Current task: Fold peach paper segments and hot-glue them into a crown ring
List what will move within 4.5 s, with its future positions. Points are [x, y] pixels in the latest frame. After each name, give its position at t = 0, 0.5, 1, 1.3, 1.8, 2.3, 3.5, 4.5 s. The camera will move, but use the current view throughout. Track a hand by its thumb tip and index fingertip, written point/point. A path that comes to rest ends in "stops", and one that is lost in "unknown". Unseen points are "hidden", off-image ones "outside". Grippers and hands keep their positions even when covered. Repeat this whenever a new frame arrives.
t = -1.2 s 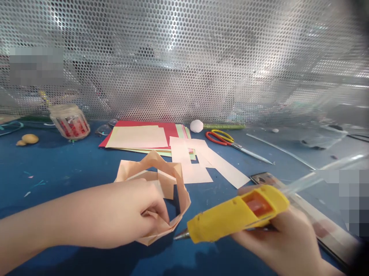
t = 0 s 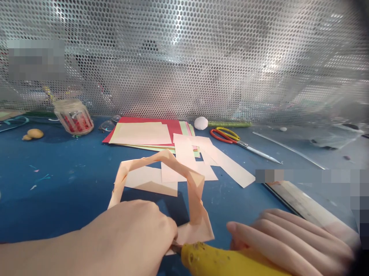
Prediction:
peach paper crown ring: [160, 201] [160, 201] [156, 194] [161, 192] [162, 191] [167, 191] [170, 191] [172, 191]
yellow hot glue gun: hidden hidden [261, 253] [262, 251] [270, 251] [263, 249] [259, 229] [264, 245]
left hand: [158, 239]/[161, 269] [151, 249]/[160, 270] [160, 233]/[155, 253] [158, 230]/[159, 245] [159, 228]/[160, 242] [156, 224]/[154, 242] [163, 234]/[173, 220] [170, 225]/[169, 244]

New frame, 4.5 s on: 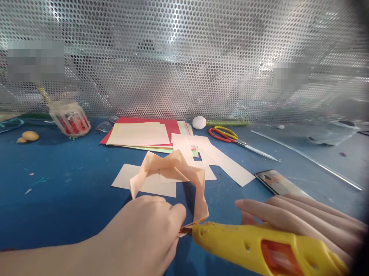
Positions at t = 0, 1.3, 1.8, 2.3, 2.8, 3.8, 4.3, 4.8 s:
yellow hot glue gun: [262, 248] hidden hidden [273, 249] [225, 201] stops
left hand: [167, 228]/[166, 248] [170, 229]/[173, 239] [168, 230]/[173, 245] [172, 225]/[175, 243] [169, 227]/[166, 248] [187, 224]/[178, 238] [162, 225]/[165, 244] unknown

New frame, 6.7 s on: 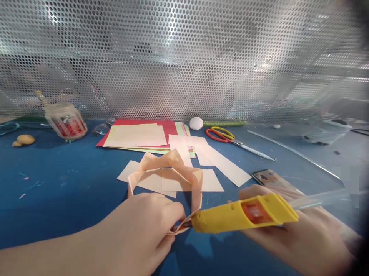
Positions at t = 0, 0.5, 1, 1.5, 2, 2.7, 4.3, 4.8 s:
peach paper crown ring: [165, 191] [178, 193] [175, 194] [174, 194] [174, 194] [172, 195] [172, 195] [191, 192]
yellow hot glue gun: [245, 215] [247, 230] [257, 235] [255, 233] [257, 230] [265, 231] hidden [241, 229]
left hand: [169, 226]/[169, 243] [165, 229]/[169, 247] [164, 235]/[167, 253] [173, 233]/[167, 253] [174, 230]/[169, 248] [177, 234]/[173, 249] [177, 231]/[167, 251] [164, 218]/[165, 235]
right hand: [237, 209]/[240, 211] [239, 213]/[235, 209] [241, 213]/[239, 209] [244, 214]/[238, 209] [244, 212]/[236, 204] [250, 215]/[246, 208] unknown

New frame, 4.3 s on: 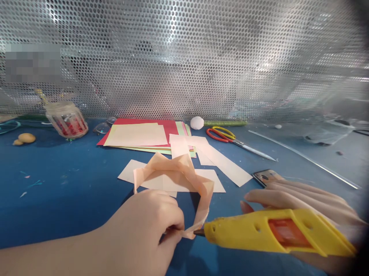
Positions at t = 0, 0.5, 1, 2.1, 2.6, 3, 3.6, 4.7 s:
peach paper crown ring: [173, 194] [193, 191] [189, 190] [186, 190] [185, 190] [184, 189] [182, 185] [188, 191]
yellow hot glue gun: hidden [244, 229] [275, 219] [260, 214] [263, 215] [268, 220] [276, 228] [267, 240]
left hand: [178, 230]/[169, 250] [165, 217]/[167, 235] [193, 224]/[203, 208] [177, 225]/[216, 208] [176, 230]/[216, 203] [177, 228]/[214, 198] [174, 217]/[212, 186] [172, 230]/[208, 196]

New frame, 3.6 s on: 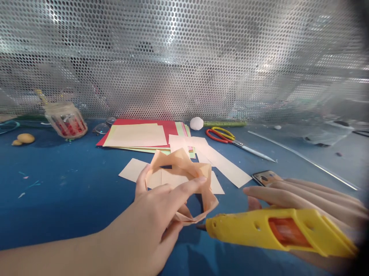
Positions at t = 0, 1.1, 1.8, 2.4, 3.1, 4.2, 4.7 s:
peach paper crown ring: [180, 186] [187, 193] [186, 191] [182, 194] [180, 195] stops
yellow hot glue gun: [274, 231] [265, 242] [261, 241] [274, 222] [284, 245] [280, 258] [283, 253]
left hand: [173, 218]/[211, 188] [170, 231]/[207, 198] [167, 227]/[179, 242] [171, 231]/[172, 251] [172, 246]/[186, 236] [195, 236]/[188, 237] [177, 235]/[179, 247]
right hand: [262, 212]/[248, 200] [257, 207]/[247, 208] [260, 206]/[248, 213] [263, 199]/[251, 200] [266, 220]/[255, 211] [271, 224]/[246, 204] [282, 225]/[253, 205]

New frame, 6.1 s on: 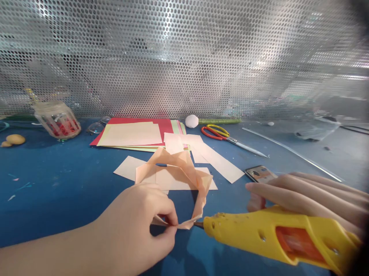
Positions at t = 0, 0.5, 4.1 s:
yellow hot glue gun: [277, 238] [269, 237] hidden
left hand: [165, 221]/[172, 234] [165, 228]/[170, 239] [173, 225]/[175, 239]
right hand: [271, 214]/[249, 195] [264, 205]/[245, 197] unknown

